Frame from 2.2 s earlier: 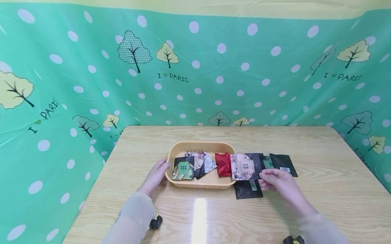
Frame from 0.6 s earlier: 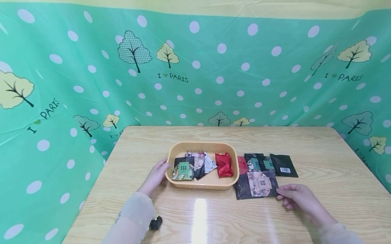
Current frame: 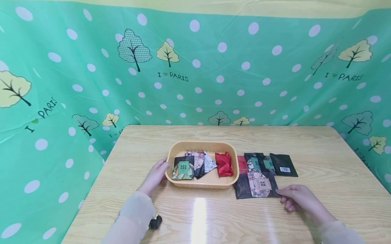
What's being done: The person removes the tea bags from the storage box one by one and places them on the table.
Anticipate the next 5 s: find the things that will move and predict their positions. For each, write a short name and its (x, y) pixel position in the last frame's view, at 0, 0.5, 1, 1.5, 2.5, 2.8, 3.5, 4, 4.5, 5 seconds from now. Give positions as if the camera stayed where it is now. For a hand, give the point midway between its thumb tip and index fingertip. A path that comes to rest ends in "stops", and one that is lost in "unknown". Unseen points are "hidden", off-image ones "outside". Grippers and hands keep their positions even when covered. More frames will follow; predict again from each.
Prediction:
right hand: (276, 196) (276, 197) (277, 195) (277, 195) (277, 190) (270, 185) (244, 170) (230, 165) (221, 166) (218, 172)

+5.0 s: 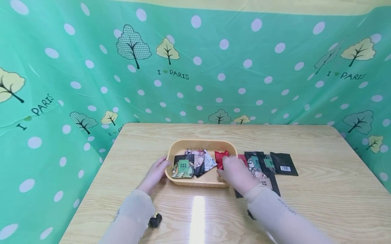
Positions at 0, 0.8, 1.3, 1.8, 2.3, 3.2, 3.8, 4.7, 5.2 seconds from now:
shiny red tea bag: (221, 160) (219, 160) (219, 159) (219, 159) (217, 159) (215, 159) (213, 158) (223, 162) (243, 168)
right hand: (219, 171) (218, 172) (218, 171) (217, 169) (215, 167) (214, 164) (213, 160) (227, 165) (248, 171)

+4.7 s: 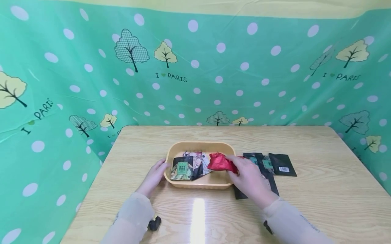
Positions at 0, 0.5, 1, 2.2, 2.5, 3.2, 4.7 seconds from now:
shiny red tea bag: (222, 163) (241, 169) (265, 173) (284, 178) (284, 179) stops
right hand: (225, 166) (246, 172) (271, 176) (291, 181) (290, 182) (290, 182) (270, 169)

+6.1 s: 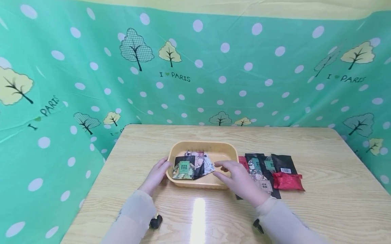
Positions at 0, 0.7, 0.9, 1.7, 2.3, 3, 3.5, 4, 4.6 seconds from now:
green-label black tea bag: (184, 167) (184, 167) (184, 167) (184, 167) (184, 166) (186, 161) (195, 161) (199, 157) (206, 151)
right hand: (212, 170) (200, 171) (198, 171) (191, 177) (190, 178) (192, 171) (204, 169) (208, 167) (214, 162)

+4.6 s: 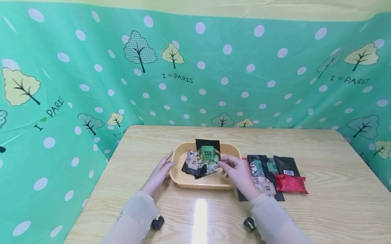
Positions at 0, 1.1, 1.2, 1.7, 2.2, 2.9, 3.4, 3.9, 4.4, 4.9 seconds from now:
green-label black tea bag: (208, 152) (255, 164) (258, 167) (264, 187) (257, 203) (252, 211) (253, 213) (252, 212) (249, 210) (244, 209)
right hand: (216, 163) (264, 177) (267, 180) (276, 201) (269, 219) (266, 225) (267, 229) stops

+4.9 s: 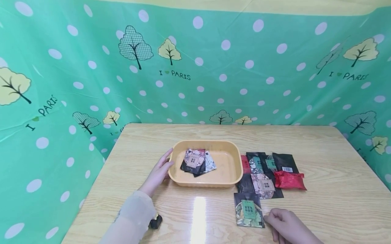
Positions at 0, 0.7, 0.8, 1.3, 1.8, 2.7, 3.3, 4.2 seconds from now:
right hand: (266, 227) (254, 209) (250, 204) (227, 178) (206, 164) (200, 164) (193, 162) (192, 162)

